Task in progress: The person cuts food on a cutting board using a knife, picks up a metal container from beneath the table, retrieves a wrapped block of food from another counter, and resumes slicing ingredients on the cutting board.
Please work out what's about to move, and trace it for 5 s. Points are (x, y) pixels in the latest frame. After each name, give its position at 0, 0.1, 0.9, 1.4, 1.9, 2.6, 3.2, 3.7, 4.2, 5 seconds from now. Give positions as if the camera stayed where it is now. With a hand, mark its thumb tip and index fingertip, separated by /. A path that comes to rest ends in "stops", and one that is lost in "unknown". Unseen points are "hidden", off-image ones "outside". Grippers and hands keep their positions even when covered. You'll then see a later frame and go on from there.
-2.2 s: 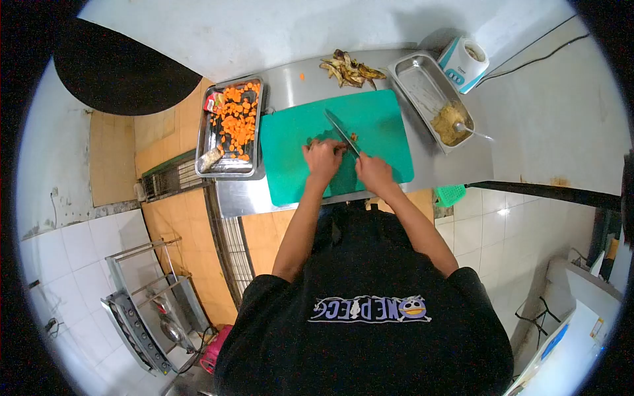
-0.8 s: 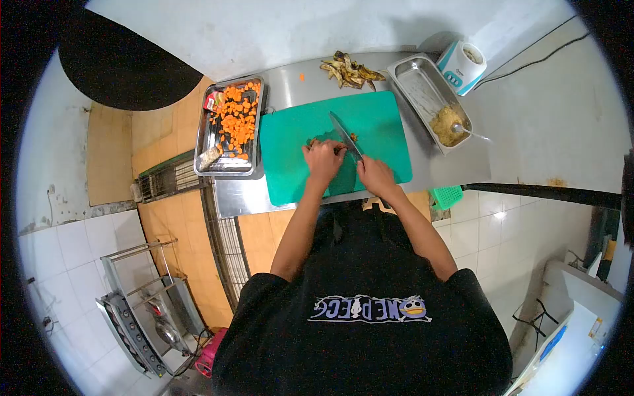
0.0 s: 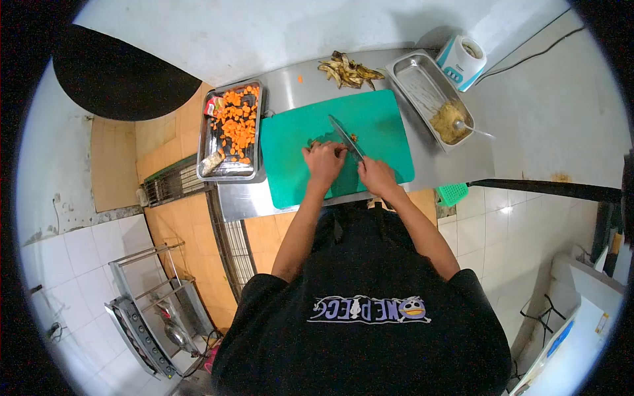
right hand: (359, 164)/(365, 165) (359, 166)/(364, 168) (358, 166)/(353, 140) (357, 165)/(349, 141) (358, 164)/(348, 139) (356, 159)/(348, 136) (356, 161)/(352, 135) (358, 159)/(352, 133) (360, 161)/(354, 136) (360, 165)/(353, 140)

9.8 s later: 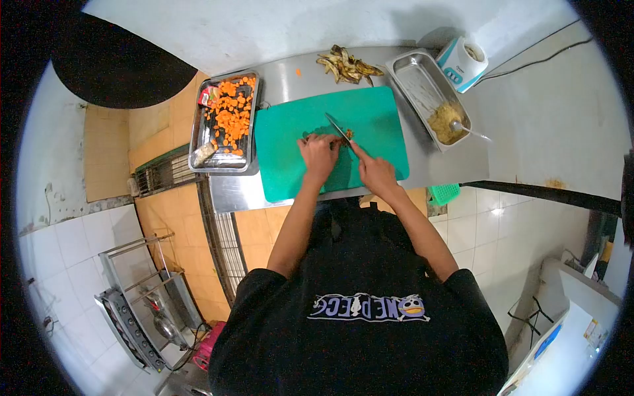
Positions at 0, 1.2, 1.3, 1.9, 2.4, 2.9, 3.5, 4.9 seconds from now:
kitchen knife: (346, 139) (344, 137) (344, 135) (343, 137) (343, 133) (341, 135) (350, 125) (350, 128)

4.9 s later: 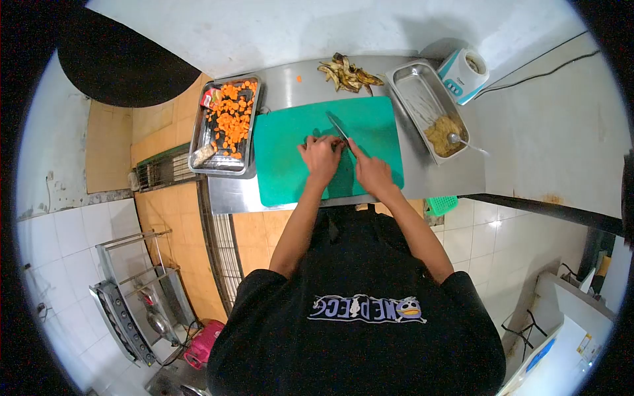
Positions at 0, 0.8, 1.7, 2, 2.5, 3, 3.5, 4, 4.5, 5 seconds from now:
kitchen knife: (347, 138) (346, 135) (346, 142) (347, 142) (353, 150) (352, 140) (350, 145) (351, 144) (353, 149) (347, 151)
right hand: (359, 163)/(350, 139) (358, 162)/(349, 137) (359, 173)/(352, 148) (357, 169)/(353, 147) (362, 172)/(367, 170) (357, 164)/(363, 165) (360, 169)/(367, 170) (360, 169)/(368, 169) (362, 171)/(370, 171) (357, 175)/(365, 176)

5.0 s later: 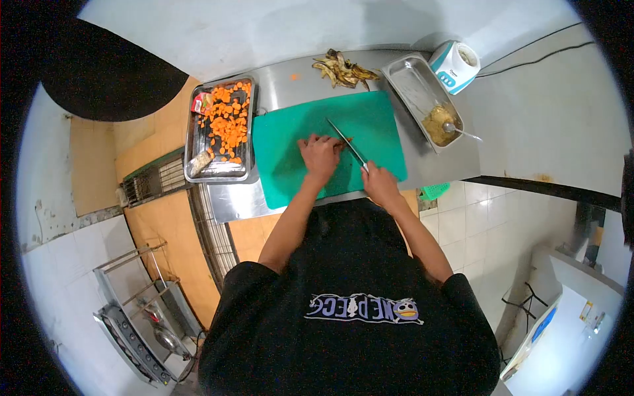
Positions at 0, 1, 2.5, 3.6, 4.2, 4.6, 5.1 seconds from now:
left hand: (340, 146)/(338, 145) (337, 150)/(334, 145) (336, 146)/(335, 143) (338, 146)/(338, 144) (328, 153)/(327, 146) (329, 159)/(327, 153) (323, 143)/(321, 138)
right hand: (363, 170)/(370, 170) (364, 176)/(372, 174) (366, 177)/(374, 178) (366, 183)/(375, 181) (364, 181)/(373, 177) stops

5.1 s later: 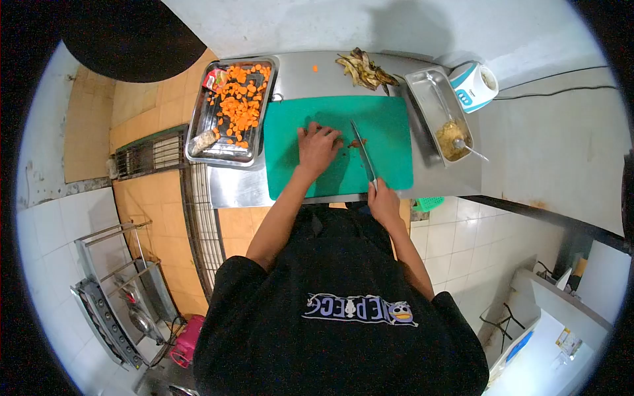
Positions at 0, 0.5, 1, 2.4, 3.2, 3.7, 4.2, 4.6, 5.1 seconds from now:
kitchen knife: (366, 155) (357, 167) (367, 158) (375, 154) (371, 148) (376, 151) (376, 145) (375, 155) (379, 158)
dark brown date: hidden (320, 123) hidden hidden (323, 140) (323, 140) (323, 140) hidden hidden
left hand: (338, 140)/(337, 134) (325, 127)/(320, 118) (339, 148)/(335, 139) (364, 144)/(360, 140) (371, 161)/(366, 140) (371, 163)/(361, 137) (370, 156)/(360, 135) (325, 121)/(352, 129) (325, 125)/(356, 132)
right hand: (370, 183)/(377, 179) (369, 194)/(377, 193) (373, 186)/(380, 185) (385, 181)/(391, 179) (375, 170)/(375, 177) (381, 174)/(381, 183) (380, 172)/(379, 182) (383, 184)/(387, 181) (386, 185)/(390, 185)

